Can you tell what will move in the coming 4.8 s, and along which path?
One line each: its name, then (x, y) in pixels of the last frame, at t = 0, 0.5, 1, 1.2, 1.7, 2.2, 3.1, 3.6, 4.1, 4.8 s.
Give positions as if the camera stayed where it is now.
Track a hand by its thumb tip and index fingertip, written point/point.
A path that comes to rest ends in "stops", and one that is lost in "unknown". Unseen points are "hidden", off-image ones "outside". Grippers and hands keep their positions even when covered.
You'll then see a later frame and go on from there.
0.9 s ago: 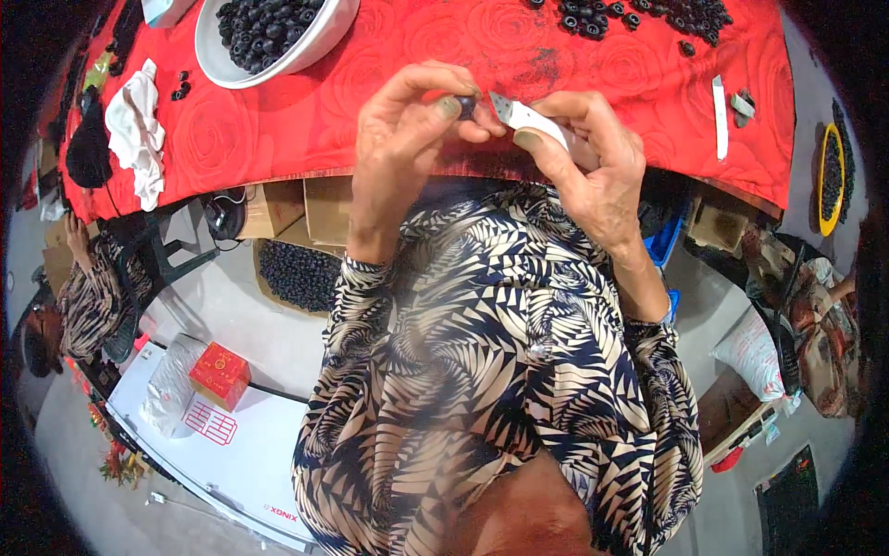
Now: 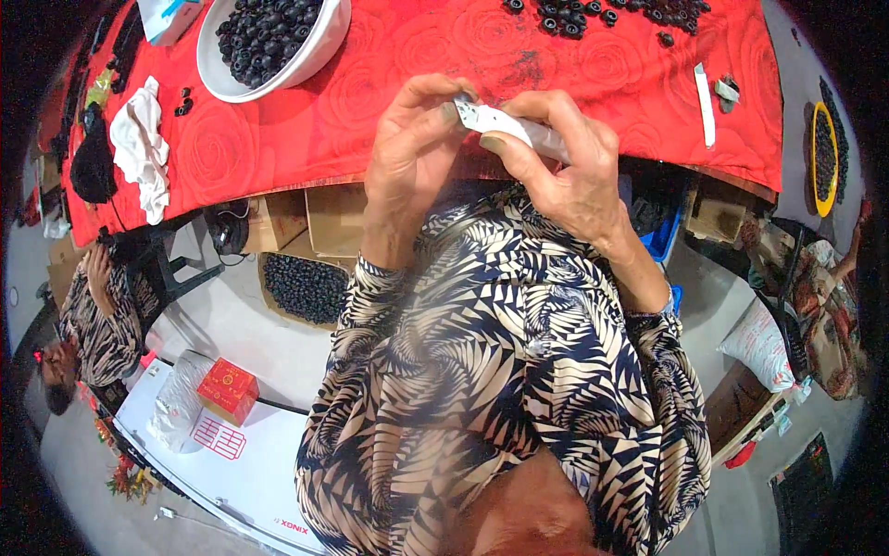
white utility knife: (506, 126) (518, 127) (535, 134) (531, 132) (525, 132) (523, 128) (524, 126) (511, 142) (520, 145) (508, 134)
small round black plastic part: (465, 100) (478, 106) (487, 112) (485, 112) (481, 114) (478, 110) (476, 108) (462, 104) (455, 103) (450, 107)
left hand: (444, 113)/(448, 83) (462, 114)/(468, 93) (477, 124)/(477, 102) (478, 123)/(475, 100) (470, 123)/(467, 104) (468, 115)/(467, 98) (461, 114)/(461, 92) (445, 114)/(452, 82) (436, 108)/(446, 87) (447, 116)/(441, 93)
right hand: (498, 142)/(513, 115) (514, 139)/(528, 115) (528, 142)/(537, 123) (527, 144)/(535, 125) (521, 145)/(528, 129) (521, 140)/(530, 121) (517, 140)/(534, 118) (505, 157)/(519, 130) (507, 162)/(524, 134) (500, 149)/(514, 122)

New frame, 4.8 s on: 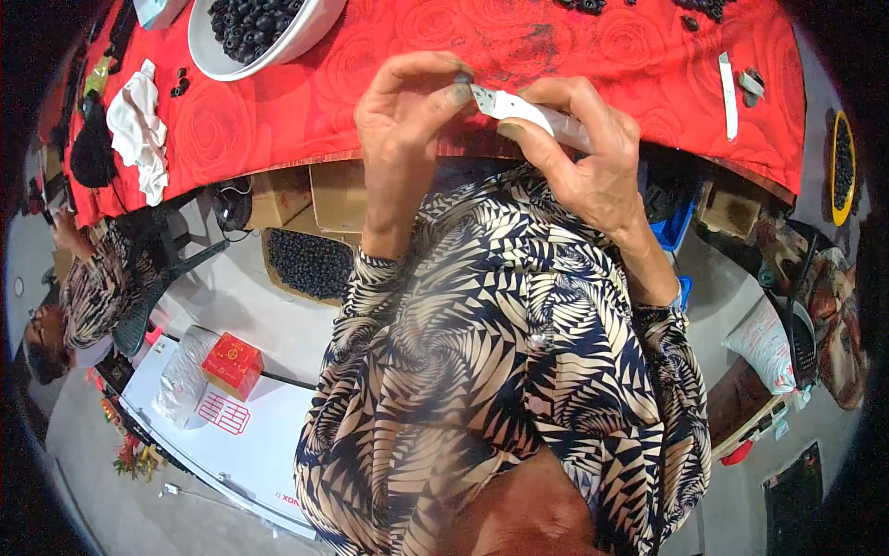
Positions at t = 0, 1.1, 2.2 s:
left hand: (458, 91)/(452, 66) (459, 101)/(450, 73) (439, 91)/(446, 67)

